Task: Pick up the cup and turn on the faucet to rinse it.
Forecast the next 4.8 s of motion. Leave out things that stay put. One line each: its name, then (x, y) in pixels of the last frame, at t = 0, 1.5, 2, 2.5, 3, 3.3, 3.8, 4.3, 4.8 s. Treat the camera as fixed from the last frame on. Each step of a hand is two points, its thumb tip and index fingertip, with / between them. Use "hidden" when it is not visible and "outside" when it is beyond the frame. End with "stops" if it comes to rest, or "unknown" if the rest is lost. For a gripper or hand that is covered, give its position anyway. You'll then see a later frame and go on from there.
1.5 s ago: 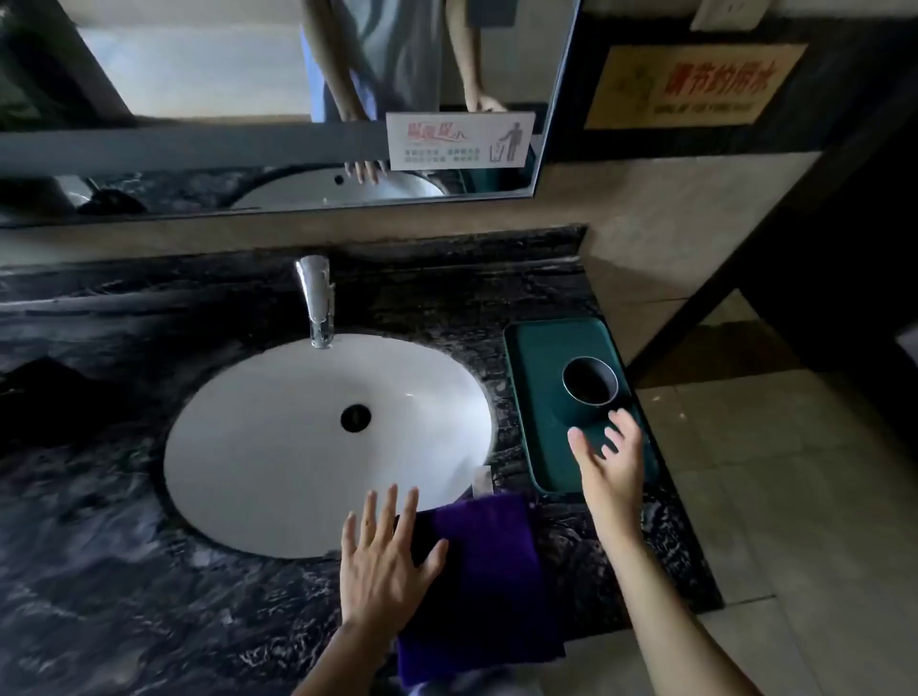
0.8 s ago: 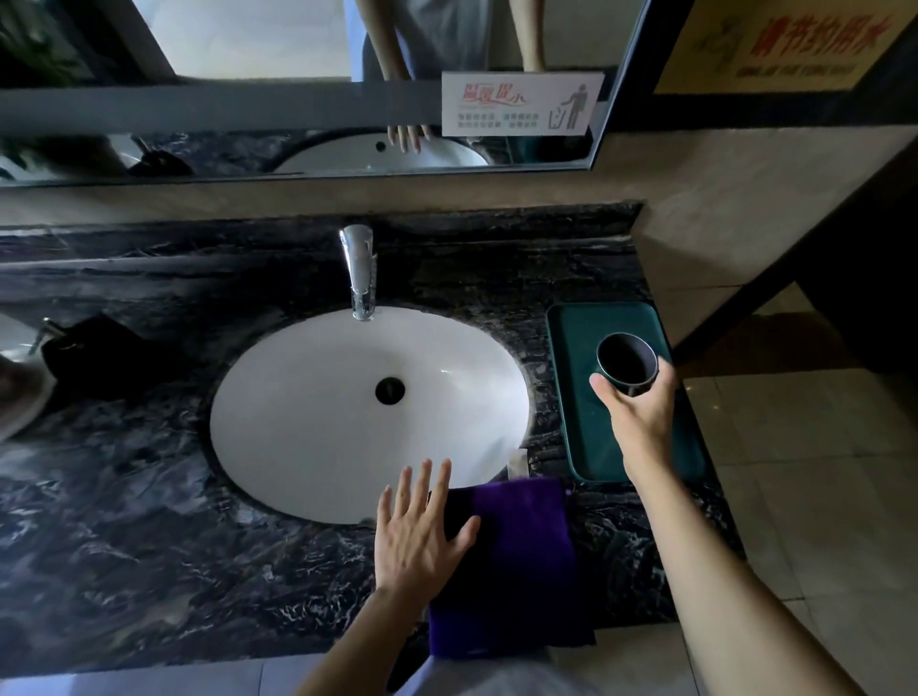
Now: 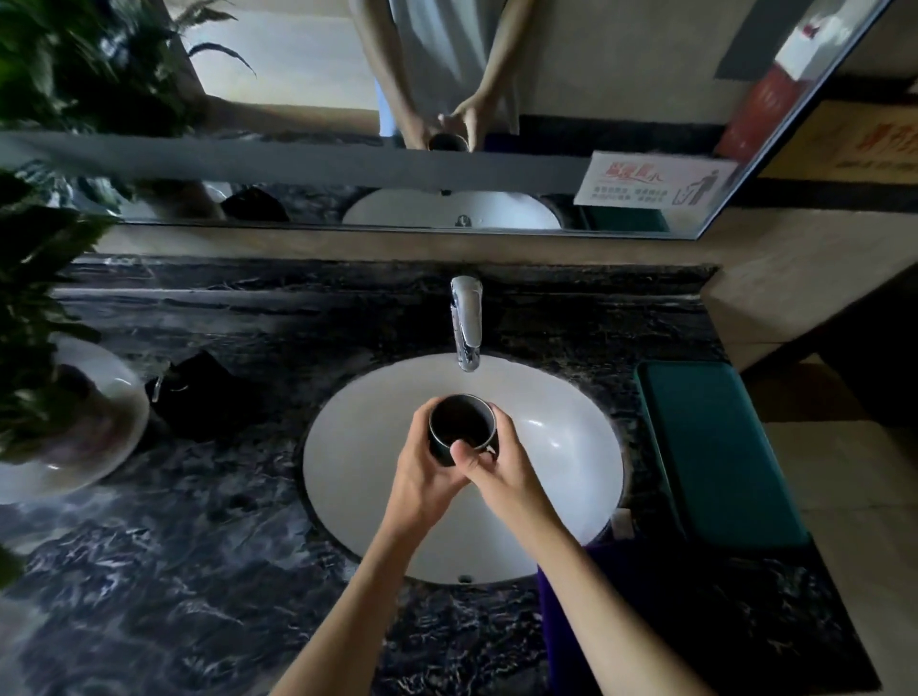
dark green cup: (462, 429) (460, 396) (470, 393) (453, 390) (465, 396) (463, 396) (460, 392) (456, 392) (475, 409)
left hand: (484, 454)/(455, 405) (477, 418)/(457, 383) (482, 416)/(465, 377) (473, 413)/(453, 379) (483, 418)/(465, 375) (477, 419)/(454, 378) (475, 412)/(455, 374) (477, 413)/(454, 380) (482, 432)/(473, 394)
right hand: (450, 447)/(470, 408) (494, 317)/(486, 331) (503, 413)/(494, 405) (496, 401)/(492, 396) (475, 396)/(467, 381) (475, 393)/(468, 383) (472, 390)/(467, 378) (498, 387)/(488, 382) (490, 408)/(477, 390)

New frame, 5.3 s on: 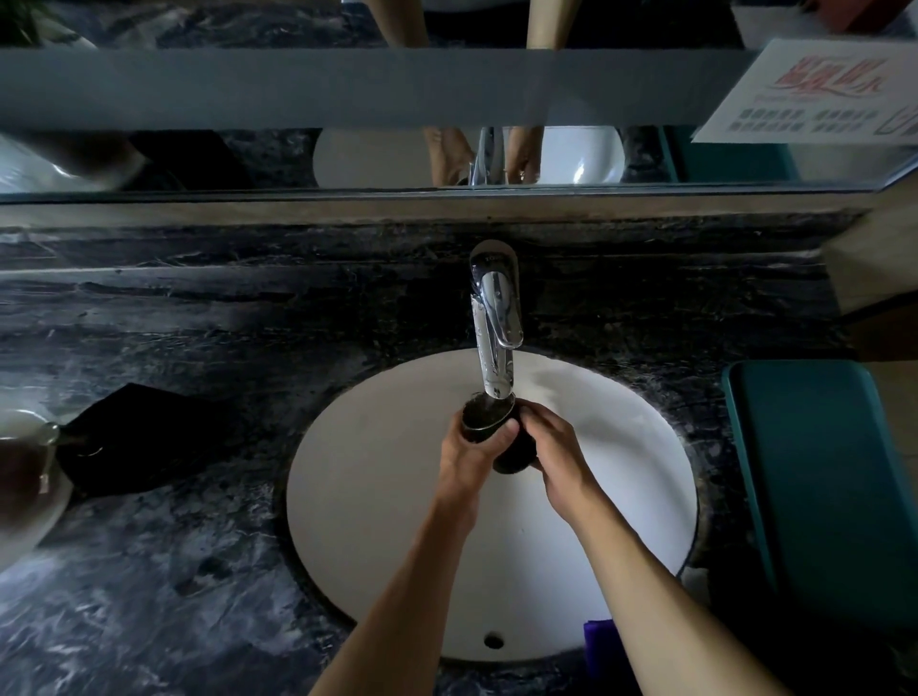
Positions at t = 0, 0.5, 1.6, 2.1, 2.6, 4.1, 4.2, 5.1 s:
dark green cup: (499, 433) (495, 422) (490, 421) (490, 420) (491, 411) (485, 421) (478, 415) (484, 421)
left hand: (519, 427)/(496, 406) (499, 395)/(503, 397) (482, 373)/(509, 405) (462, 375)/(503, 396) (447, 393)/(487, 409) (479, 379)/(507, 397) (463, 378)/(500, 395) (472, 388)/(509, 398)
right hand: (519, 411)/(499, 404) (518, 399)/(500, 400) (508, 390)/(492, 409) (499, 388)/(494, 399) (476, 393)/(490, 383) (501, 392)/(494, 401) (472, 416)/(480, 400) (477, 400)/(488, 389)

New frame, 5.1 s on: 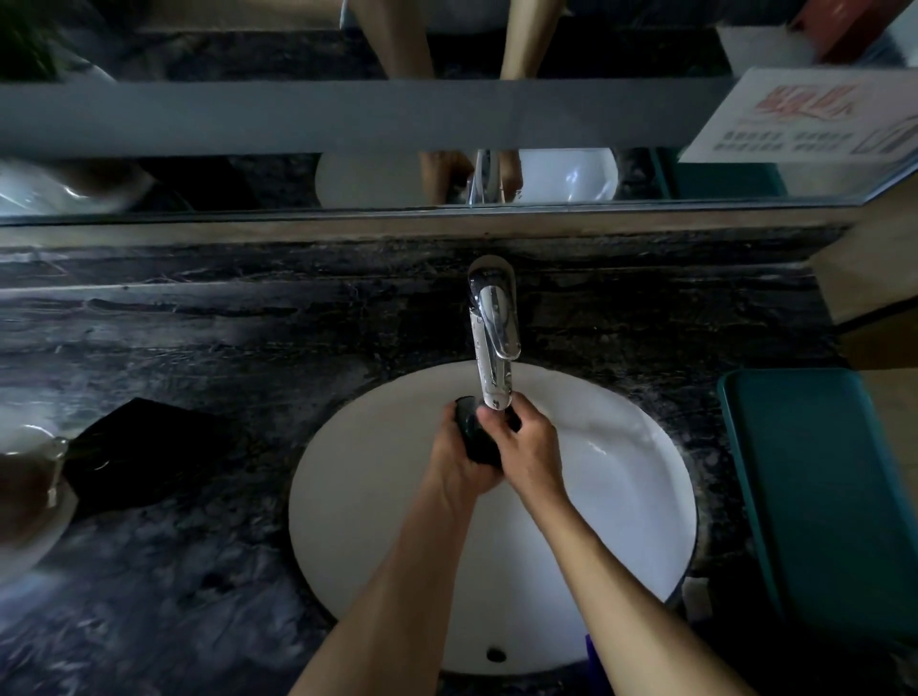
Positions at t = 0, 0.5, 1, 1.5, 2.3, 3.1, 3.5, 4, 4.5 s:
left hand: (471, 399)/(508, 408) (469, 409)/(499, 414) (456, 402)/(498, 418) (491, 388)/(503, 420) (518, 420)/(487, 401) (504, 463)/(480, 403) (505, 454)/(480, 397) (509, 450)/(479, 398) (500, 454)/(477, 403)
right hand: (476, 411)/(487, 400) (496, 403)/(491, 411) (492, 412)/(483, 400) (509, 400)/(489, 425) (508, 411)/(482, 416) (502, 434)/(495, 410) stops

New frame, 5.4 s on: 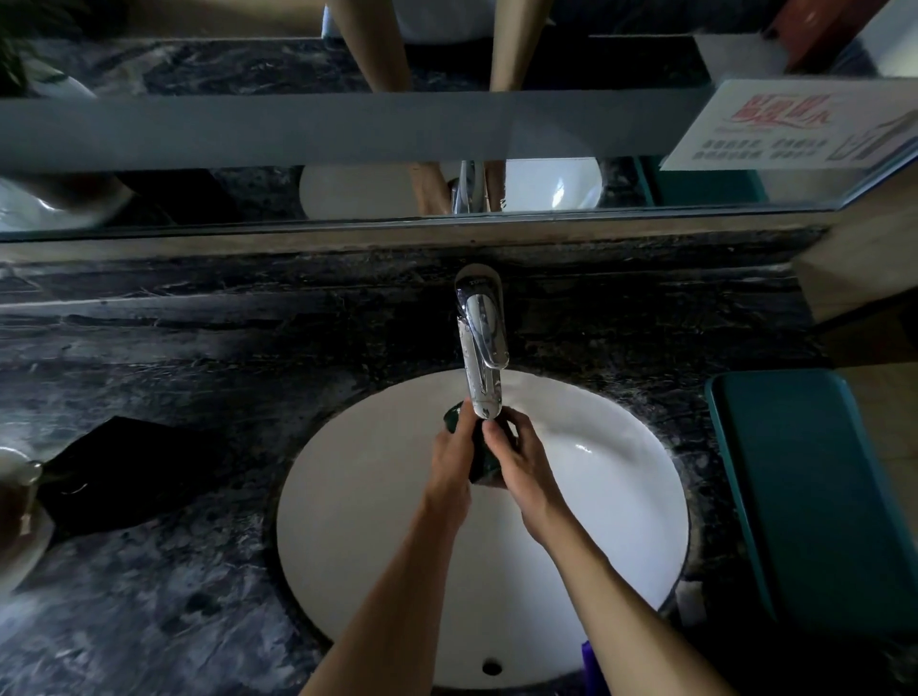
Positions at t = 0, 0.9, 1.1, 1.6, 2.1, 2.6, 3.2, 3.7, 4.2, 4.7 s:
dark green cup: (482, 443) (479, 440) (477, 439) (471, 422) (479, 425) (487, 443) (466, 456) (438, 480) (435, 488) (440, 533)
chrome faucet handle: (486, 327) (486, 327) (486, 327) (486, 327) (486, 327) (486, 327) (486, 327) (481, 318) (482, 333) (485, 347)
left hand: (480, 403)/(499, 422) (487, 410)/(494, 434) (488, 409)/(491, 430) (502, 449)/(469, 405) (515, 456)/(482, 407) (514, 444)/(484, 416) (465, 409)/(488, 440) (423, 437)/(452, 464) (414, 448)/(446, 463) (476, 550)/(438, 501)
right hand: (485, 419)/(481, 412) (496, 418)/(474, 434) (498, 418)/(477, 437) (524, 415)/(496, 422) (524, 437)/(506, 438) (518, 426)/(501, 430) (493, 420)/(479, 431) (498, 342)/(490, 379) (489, 377)/(481, 408) (578, 473)/(540, 474)

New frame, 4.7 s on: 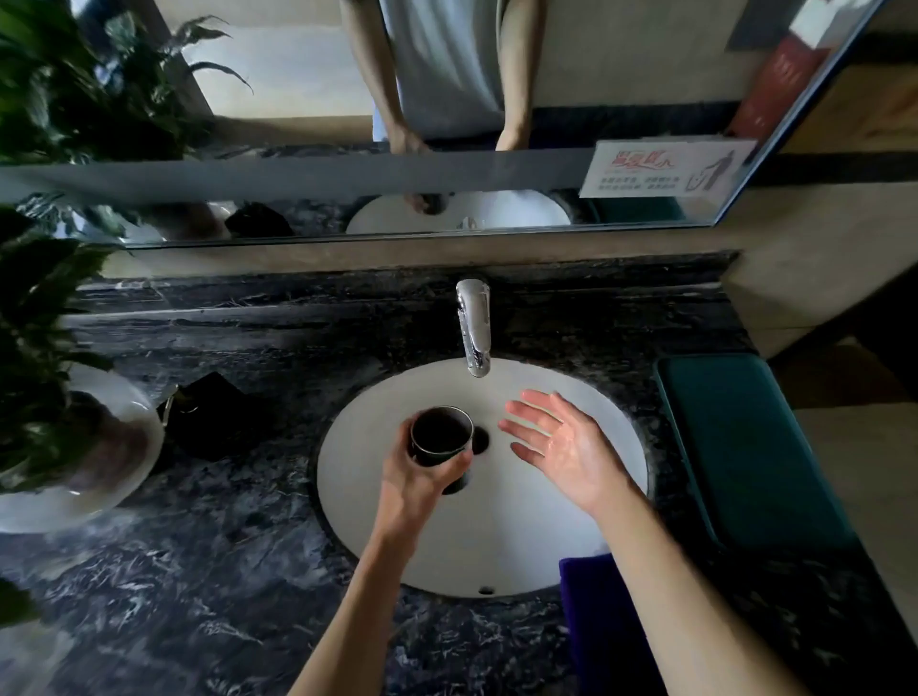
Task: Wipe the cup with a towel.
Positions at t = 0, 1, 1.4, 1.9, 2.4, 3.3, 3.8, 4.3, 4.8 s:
dark green cup: (442, 446) (466, 528) (488, 536) (535, 529) (500, 466) (486, 423) (472, 423) (481, 431) (504, 425)
purple towel: (610, 629) (610, 629) (662, 621) (581, 537) (539, 495) (519, 437) (503, 452) (515, 453) (536, 436)
left hand: (469, 457)/(441, 424) (496, 535)/(461, 495) (522, 541)/(484, 500) (561, 520)/(532, 485) (526, 436)/(524, 432) (506, 400)/(514, 401) (483, 378)/(508, 415) (452, 382)/(508, 394) (479, 371)/(512, 372)
right hand: (540, 397)/(515, 404) (569, 622)/(606, 588) (617, 588)/(613, 551) (598, 512)/(558, 501) (542, 443)/(534, 393) (538, 375)/(506, 373) (495, 397)/(508, 360) (496, 407)/(513, 350) (541, 368)/(518, 351)

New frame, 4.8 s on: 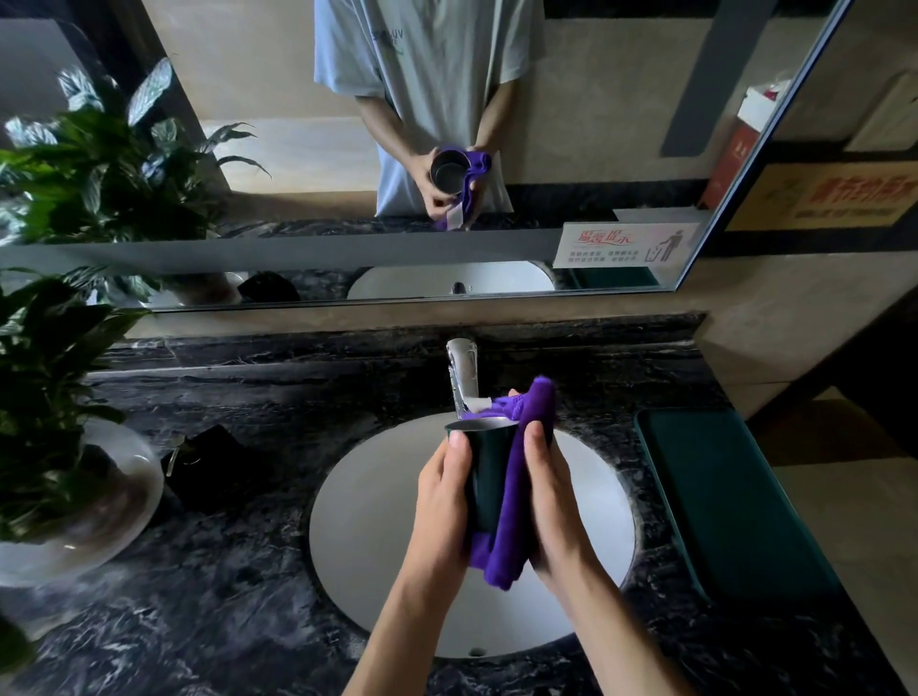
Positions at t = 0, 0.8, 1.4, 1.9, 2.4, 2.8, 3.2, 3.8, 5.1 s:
dark green cup: (486, 474) (466, 455) (472, 467) (493, 475) (496, 458) (530, 447) (509, 453) (511, 445) (516, 447)
purple towel: (516, 485) (500, 497) (501, 496) (524, 492) (520, 486) (516, 511) (511, 507) (504, 500) (505, 501)
left hand: (462, 422)/(494, 424) (481, 435)/(507, 444) (454, 428)/(508, 447) (483, 426)/(505, 432) (492, 437)/(484, 398) (465, 454)/(481, 451) (465, 420)/(526, 434) (468, 407)/(511, 416) (479, 422)/(512, 416)
right hand: (517, 420)/(498, 404) (495, 440)/(491, 412) (495, 446)/(499, 407) (535, 431)/(515, 406) (504, 434)/(509, 404) (562, 417)/(507, 430) (519, 424)/(508, 407) (515, 409)/(500, 398) (508, 425)/(503, 407)

